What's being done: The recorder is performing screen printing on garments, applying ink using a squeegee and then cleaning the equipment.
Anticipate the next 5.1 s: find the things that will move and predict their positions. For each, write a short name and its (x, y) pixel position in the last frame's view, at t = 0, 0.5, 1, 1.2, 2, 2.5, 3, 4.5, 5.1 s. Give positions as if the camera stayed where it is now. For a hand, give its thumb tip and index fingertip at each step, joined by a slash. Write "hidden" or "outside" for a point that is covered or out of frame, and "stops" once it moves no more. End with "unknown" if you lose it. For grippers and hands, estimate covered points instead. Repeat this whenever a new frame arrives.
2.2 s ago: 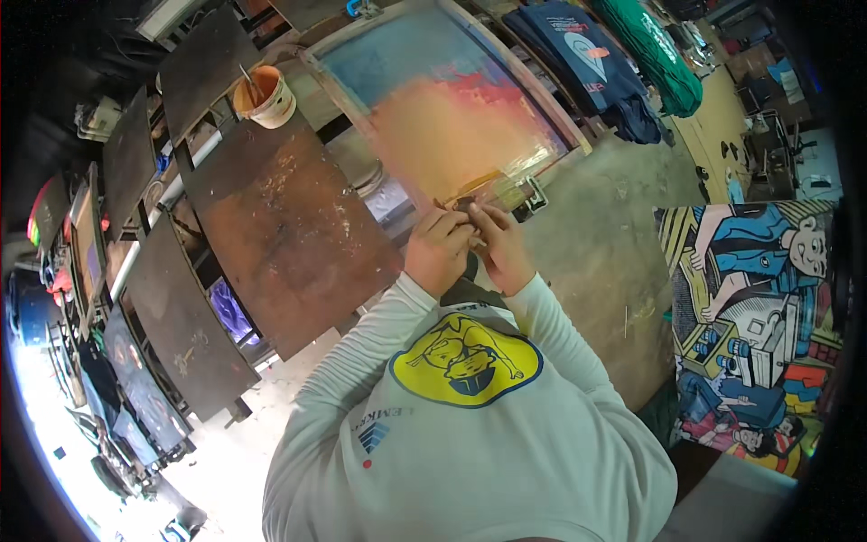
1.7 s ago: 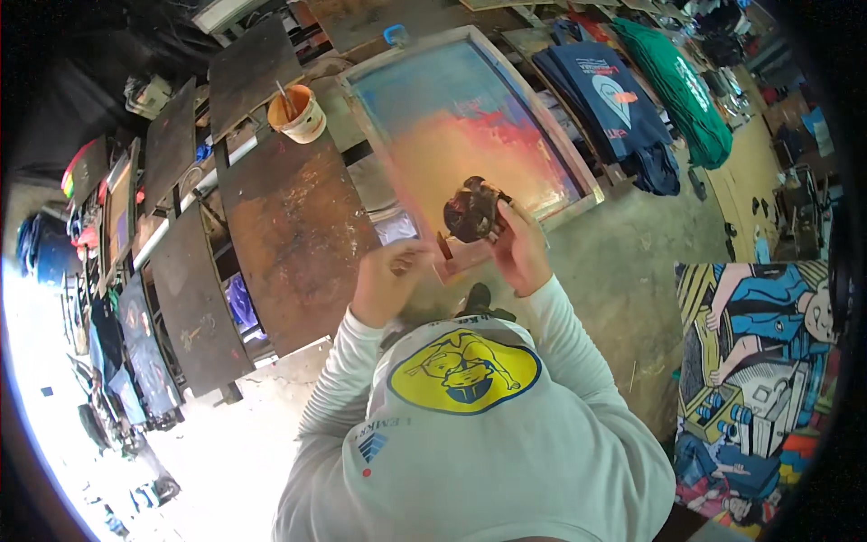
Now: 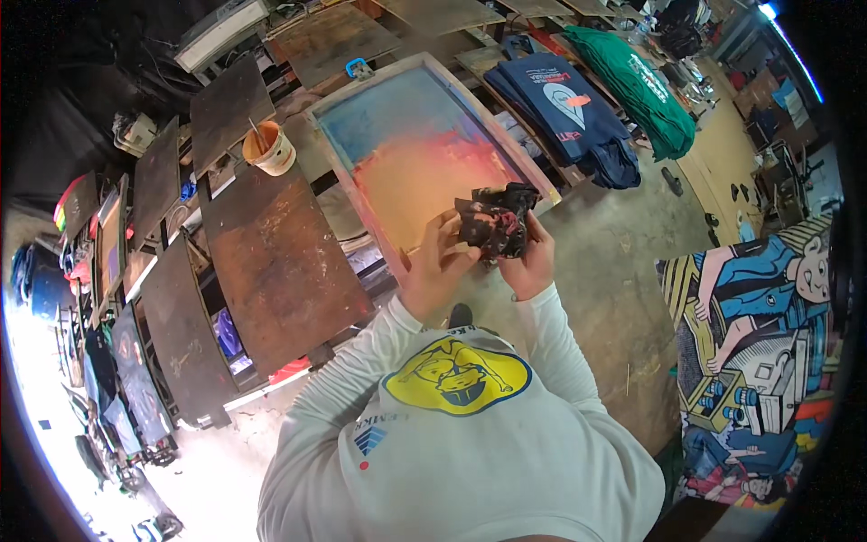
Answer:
dark ink-stained rag: (496, 222) (466, 233) (446, 249) (442, 253) (435, 248) (416, 238) (424, 238) (409, 271) (434, 263)
left hand: (467, 246)/(451, 215) (463, 269)/(432, 212) (406, 250)/(395, 218) (410, 240)/(408, 225) (405, 242)/(402, 224) (412, 230)/(405, 214) (429, 241)/(409, 211) (374, 265)/(372, 234) (390, 257)/(371, 220)
right hand: (525, 216)/(509, 200) (513, 217)/(494, 202) (499, 218)/(479, 204) (488, 219)/(471, 206) (480, 215)/(461, 205) (461, 234)/(466, 214) (450, 229)/(448, 236) (435, 257)/(420, 227) (444, 251)/(436, 244)

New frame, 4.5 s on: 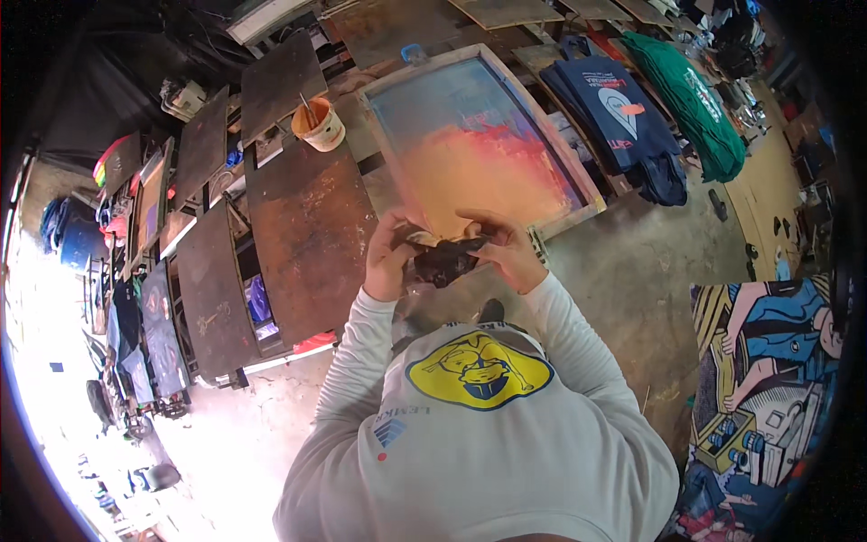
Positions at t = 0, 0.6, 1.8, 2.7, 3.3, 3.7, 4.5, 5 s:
dark ink-stained rag: (446, 260) (471, 256) (488, 243) (537, 226) (528, 201) (516, 223) (480, 230) (485, 228)
left hand: (411, 250)/(413, 219) (428, 244)/(413, 206) (391, 212)/(414, 199) (453, 272)/(453, 254) (459, 277)/(460, 261) (462, 278)/(464, 262) (462, 280)/(463, 271) (460, 279)/(460, 269)
right hand: (473, 250)/(462, 218) (483, 245)/(476, 237) (514, 218)/(505, 209) (548, 207)/(536, 201) (507, 214)/(505, 206) (491, 234)/(492, 227) (479, 231)/(473, 231) (476, 235)/(476, 234)

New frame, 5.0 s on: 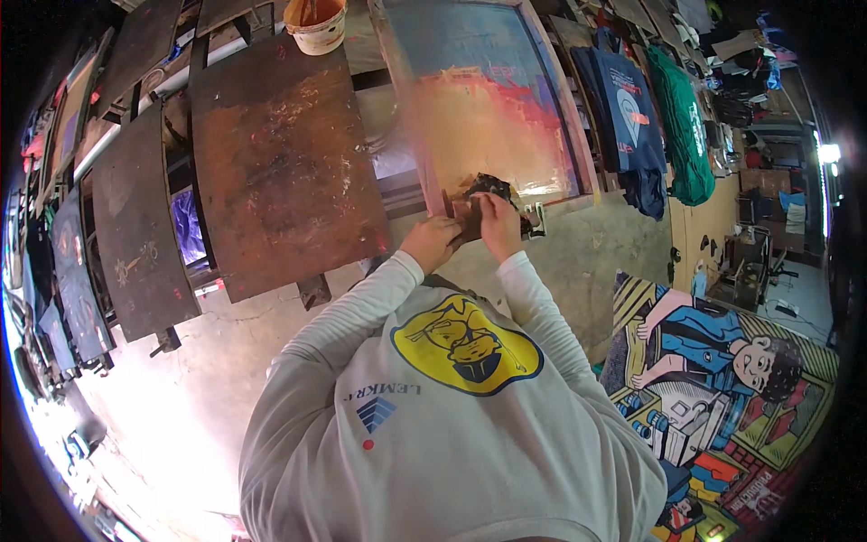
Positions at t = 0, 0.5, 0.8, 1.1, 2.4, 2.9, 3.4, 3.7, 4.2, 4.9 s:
dark ink-stained rag: (493, 194) (486, 188) (479, 187) (489, 188) (597, 259) (613, 247) (583, 242) (547, 222) (291, 163) (275, 151)
wooden squeegee: (466, 215) (462, 216) (461, 217) (465, 219) (470, 208) (470, 208) (470, 208) (470, 208) (470, 208) (485, 217)
left hand: (458, 243)/(460, 231) (454, 247)/(456, 236) (452, 248)/(454, 241) (457, 250)/(457, 243) (587, 247)/(593, 234) (628, 242)/(623, 220) (598, 270)/(597, 246) (538, 229)/(532, 212) (306, 174)/(293, 170) (465, 248)/(476, 219)
right hand: (484, 199)/(480, 196) (474, 203)/(472, 199) (467, 202)/(468, 203) (475, 200)/(476, 201) (642, 274)/(635, 247) (633, 267)/(636, 251) (603, 238)/(597, 220) (571, 222)/(570, 205) (488, 219)/(487, 193) (508, 237)/(516, 211)

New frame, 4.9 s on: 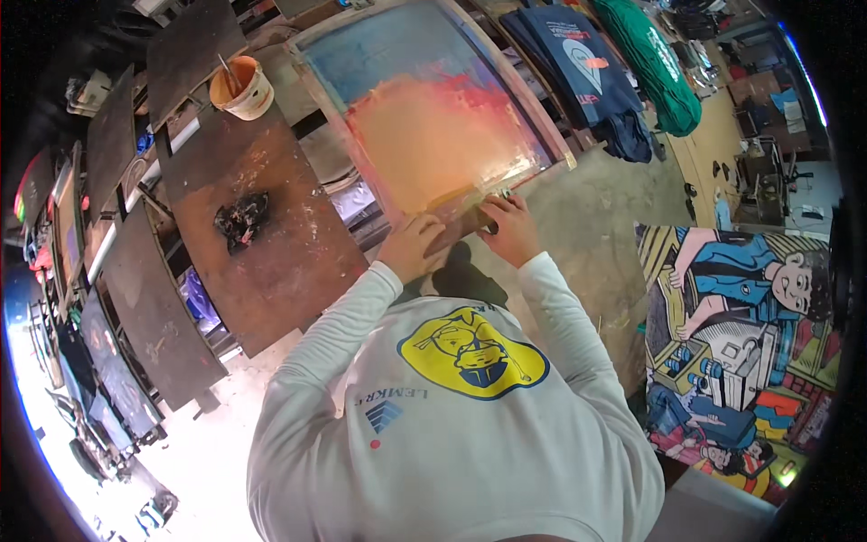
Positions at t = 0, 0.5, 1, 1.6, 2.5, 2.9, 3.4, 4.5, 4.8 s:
wooden squeegee: (457, 222) (441, 200) (381, 108) (439, 200) (455, 208) (421, 141) (451, 212) (434, 185) (431, 178)
left hand: (442, 259)/(444, 227) (426, 215)/(416, 189) (386, 118)/(358, 101) (431, 211)/(405, 185) (441, 225)/(417, 209) (413, 159)/(389, 146) (437, 237)/(420, 221) (427, 200)/(407, 187) (429, 193)/(405, 187)
right hand: (484, 235)/(483, 207) (473, 197)/(469, 177) (400, 103)/(389, 95) (472, 183)/(466, 168) (483, 197)/(478, 185) (451, 135)/(449, 130) (483, 205)/(479, 194) (469, 174)/(468, 167) (466, 170)/(462, 162)

